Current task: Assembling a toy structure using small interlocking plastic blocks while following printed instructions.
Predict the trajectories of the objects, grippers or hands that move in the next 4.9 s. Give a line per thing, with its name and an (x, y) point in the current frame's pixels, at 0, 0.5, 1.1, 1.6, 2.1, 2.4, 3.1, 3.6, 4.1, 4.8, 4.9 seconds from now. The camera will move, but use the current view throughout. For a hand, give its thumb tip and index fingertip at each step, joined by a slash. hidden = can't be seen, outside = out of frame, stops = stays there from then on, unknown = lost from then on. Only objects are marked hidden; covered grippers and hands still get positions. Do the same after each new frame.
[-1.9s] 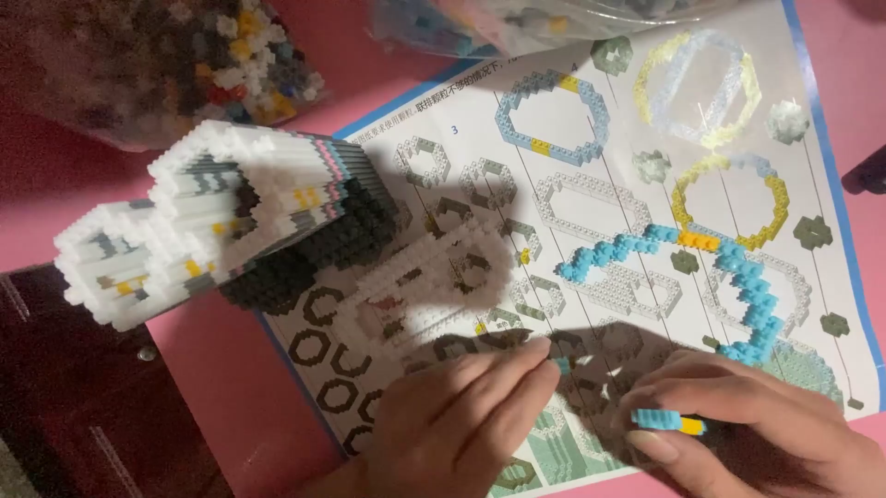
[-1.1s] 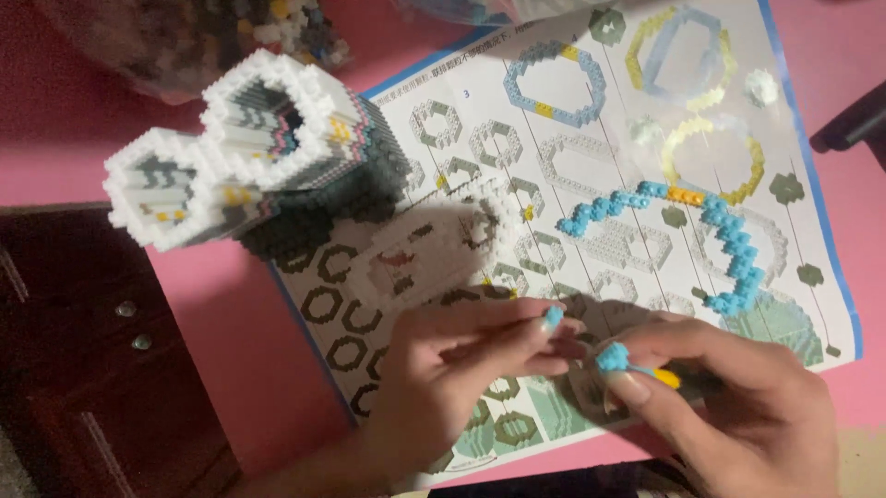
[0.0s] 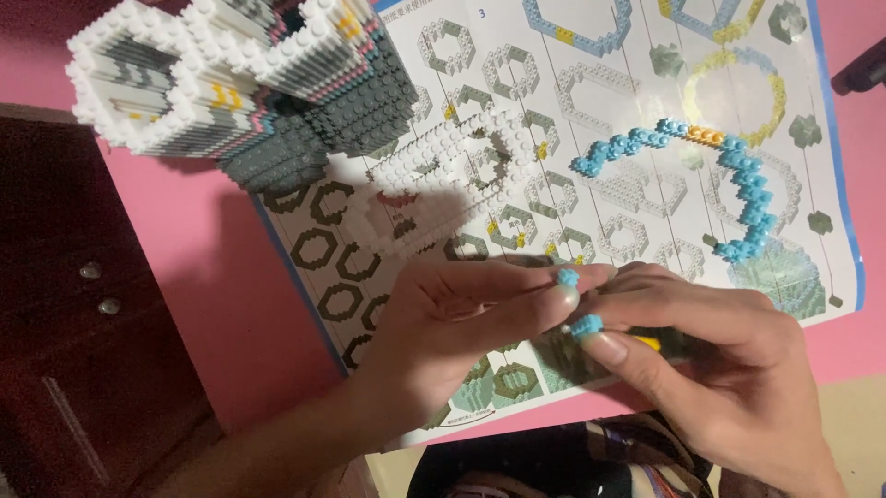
blue and yellow block strip: (644, 343) (626, 343) (631, 336) (631, 332) (619, 326) (616, 322) (616, 321) (618, 318) (616, 318) stops
left hand: (561, 303)/(589, 278) (557, 298)/(576, 307) (555, 300)/(580, 285) (560, 308)/(582, 281) (561, 301)/(580, 283) (557, 299)/(582, 280) (559, 300)/(578, 280) (558, 300)/(577, 277) (558, 301)/(576, 277) (553, 297)/(571, 275) (557, 296)/(577, 282)
right hand: (594, 343)/(580, 319) (589, 345)/(561, 345) (583, 333)/(570, 346) (582, 330)/(576, 341) (582, 326)/(566, 342) (588, 321)/(572, 333) (584, 319)/(569, 339) (583, 312)/(575, 345) (579, 317)/(569, 339) (569, 312)/(566, 346) (569, 316)/(565, 347)

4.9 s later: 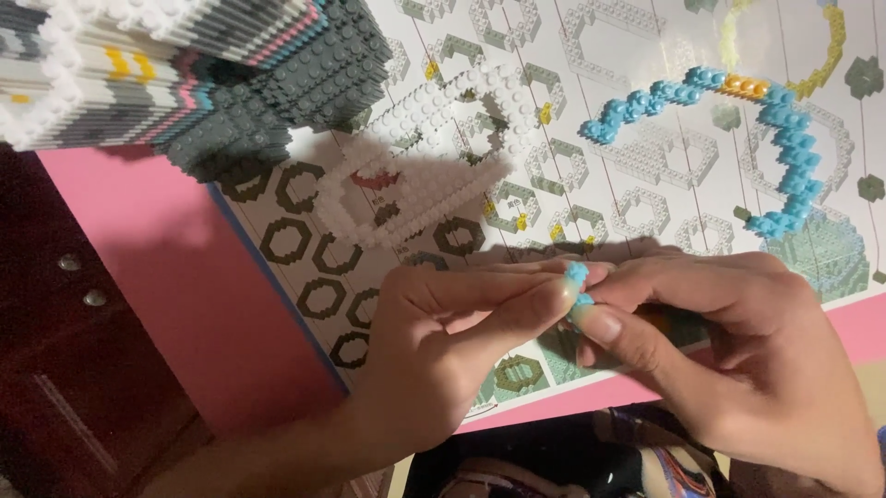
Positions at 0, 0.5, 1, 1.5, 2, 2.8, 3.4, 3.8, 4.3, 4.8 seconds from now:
blue and yellow block strip: (623, 314) (639, 324) (656, 342) (670, 330) (649, 266) (638, 215) (701, 209) (714, 197) (623, 213) (685, 211)
small blue block piece: (576, 274) (577, 278) (556, 265) (541, 258) (526, 257) hidden hidden hidden hidden hidden
left hand: (561, 295)/(585, 276) (563, 301)/(590, 283) (582, 299)/(590, 293) (576, 276)/(502, 343) (558, 267)/(567, 272) (576, 286)/(565, 251) (603, 291)/(596, 237) (583, 290)/(572, 228) (588, 274)/(569, 199) (593, 283)/(593, 263)
right hand: (575, 314)/(571, 347) (568, 339)/(559, 318) (606, 349)/(592, 354) (571, 352)/(582, 301) (574, 288)/(578, 292) (608, 239)/(650, 233) (595, 270)/(663, 235) (563, 246)/(623, 201) (575, 267)/(637, 233) (651, 370)/(657, 358)

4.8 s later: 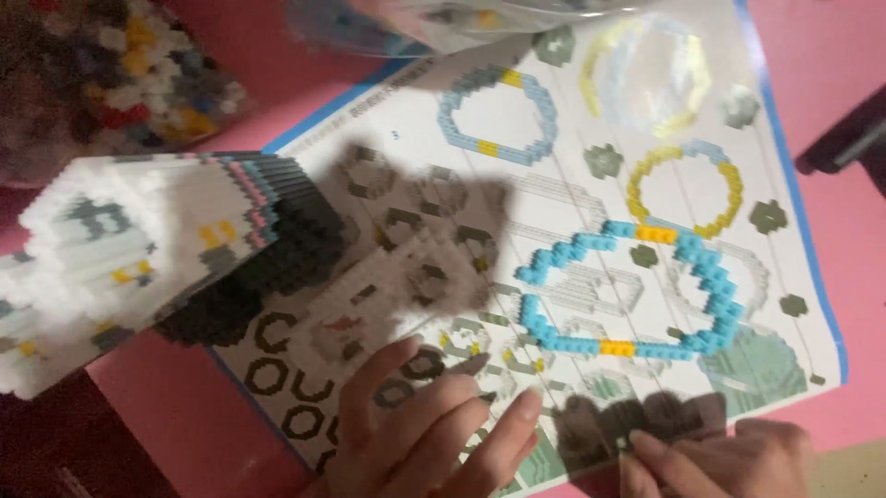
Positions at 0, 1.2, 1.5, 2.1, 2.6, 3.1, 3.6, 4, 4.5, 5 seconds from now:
blue and yellow block strip: (617, 349) (623, 350) (625, 350) (626, 353) (627, 352) (630, 354) (623, 354) (568, 411) (470, 464) hidden
small blue block piece: (530, 274) (530, 274) (530, 274) (530, 274) (530, 274) (530, 274) (530, 274) (530, 274) (530, 274) (550, 260)
left hand: (542, 416)/(537, 401) (546, 403)/(552, 353) (551, 399)/(553, 351) (554, 397)/(548, 344) (553, 404)/(539, 339) (555, 404)/(539, 337) (549, 413)/(539, 342) (529, 437)/(507, 369) (416, 416)/(437, 385) outside/(475, 456)
right hand: (628, 459)/(635, 442) (611, 385)/(611, 349) (618, 387)/(637, 354) (628, 383)/(644, 355) (624, 386)/(637, 351) (614, 400)/(631, 364) (542, 378)/(575, 336) (568, 448)/(573, 398) (537, 464)/(525, 391) (532, 264)/(529, 266)

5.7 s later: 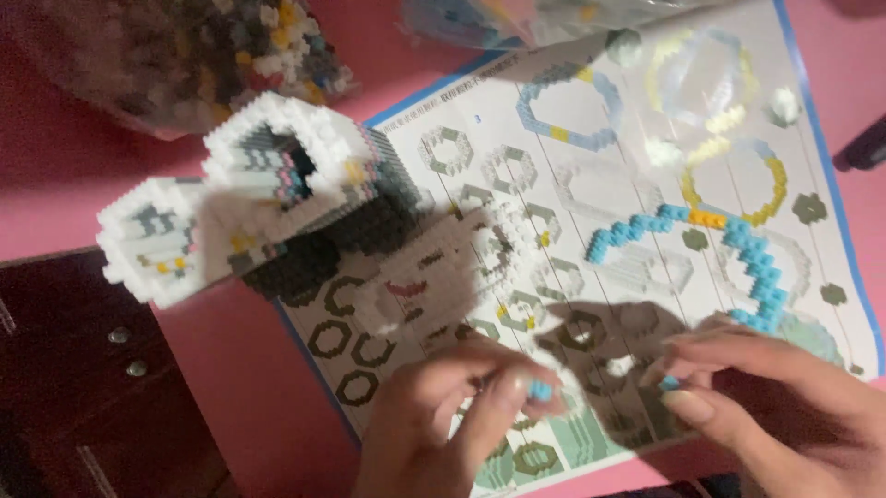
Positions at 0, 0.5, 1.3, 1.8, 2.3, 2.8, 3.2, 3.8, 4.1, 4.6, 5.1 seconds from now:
blue and yellow block strip: hidden (514, 475) (523, 493) outside outside (501, 495) (502, 486) (499, 485) (489, 453) (496, 430) (503, 422)
small blue block piece: (670, 383) (620, 393) (607, 415) (594, 432) (587, 431) (573, 422) (565, 414) (557, 408) (520, 373) (524, 363) (514, 338)
left hand: (519, 370)/(552, 391) (547, 390)/(575, 384) (569, 410)/(596, 413) (568, 426)/(592, 433) (561, 431)/(580, 439) (555, 419)/(577, 419) (558, 417)/(580, 410) (573, 429)/(586, 413) (542, 380)/(562, 382) (533, 364)/(550, 373) (499, 328)/(538, 334)
right hand: (668, 394)/(669, 364) (630, 404)/(625, 380) (623, 425)/(619, 403) (613, 436)/(606, 418) (598, 435)/(602, 417) (580, 429)/(575, 412) (578, 436)/(568, 407) (586, 445)/(569, 424) (587, 447)/(585, 396) (511, 442)/(529, 462) (621, 294)/(654, 248)

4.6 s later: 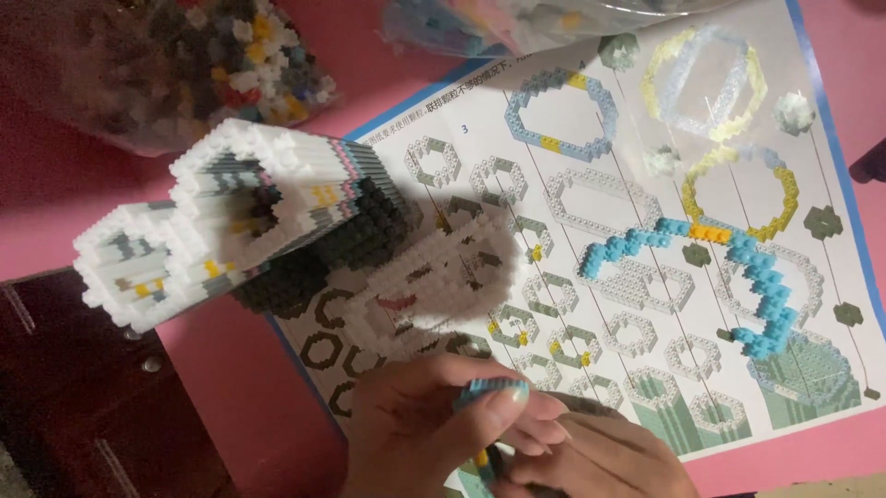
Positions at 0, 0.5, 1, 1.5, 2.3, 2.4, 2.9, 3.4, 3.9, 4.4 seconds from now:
blue and yellow block strip: (480, 457) (489, 447) (496, 454) (487, 458) (493, 479) (493, 482) outside outside outside (493, 496)
small blue block piece: (512, 386) (503, 359) (516, 379) (507, 367) (524, 383) (526, 385) (528, 409) (529, 410) hidden hidden
short blue block row: (591, 260) (591, 260) (589, 263) (625, 464) (601, 419) (595, 413) (570, 418) (567, 417) stops
left hand: (520, 390)/(539, 398) (486, 352)/(530, 354) (496, 380)/(543, 361) (487, 361)/(536, 360) (508, 379)/(553, 380) (508, 380)/(556, 379) (507, 408)/(564, 411) (508, 411)/(569, 407) (515, 414)/(572, 409) (521, 420)/(574, 427)
right hand: (497, 469)/(516, 487) (614, 319)/(648, 272) (589, 277)/(604, 235) (612, 479)/(622, 429) (605, 427)/(601, 403) (600, 419)/(594, 392) (577, 423)/(579, 384) (577, 423)/(577, 386) (574, 422)/(576, 393) (568, 418)/(572, 395)

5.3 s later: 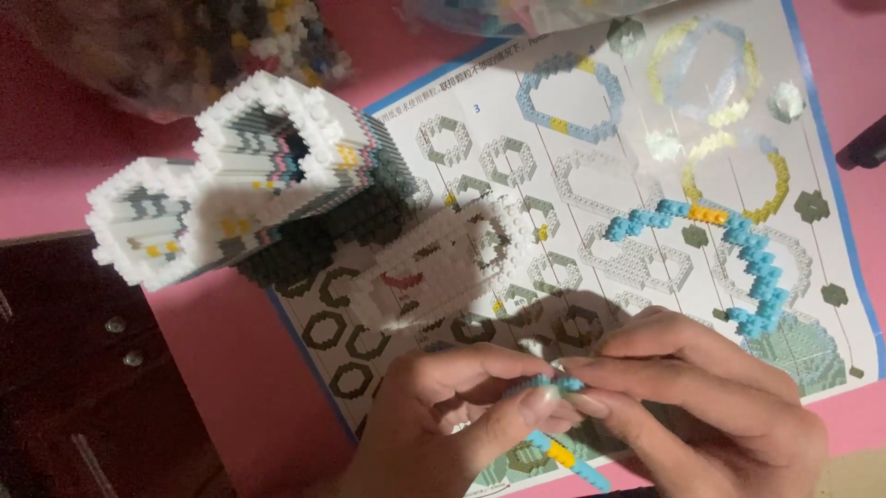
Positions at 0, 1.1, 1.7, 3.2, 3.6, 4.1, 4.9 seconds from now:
blue and yellow block strip: (561, 454) (545, 457) (541, 461) (538, 472) (545, 458) (540, 455) (532, 465)
short blue block row: (562, 383) (546, 359) (557, 375) (550, 367) (552, 367) (551, 368) (550, 375)
small blue block piece: (617, 228) (617, 228) (612, 238) (576, 387) (570, 381) (569, 384) (565, 391)
left hand: (542, 388)/(569, 369) (526, 367)/(548, 365) (533, 376)/(565, 364) (539, 369)/(575, 368) (542, 378)/(573, 360) (541, 376)/(573, 364) (535, 385)/(563, 375)
right hand: (580, 386)/(567, 365) (622, 258)/(653, 217) (612, 242)/(629, 220) (586, 385)/(572, 361) (582, 383)/(570, 355) (586, 387)/(566, 357) (582, 391)/(565, 366)

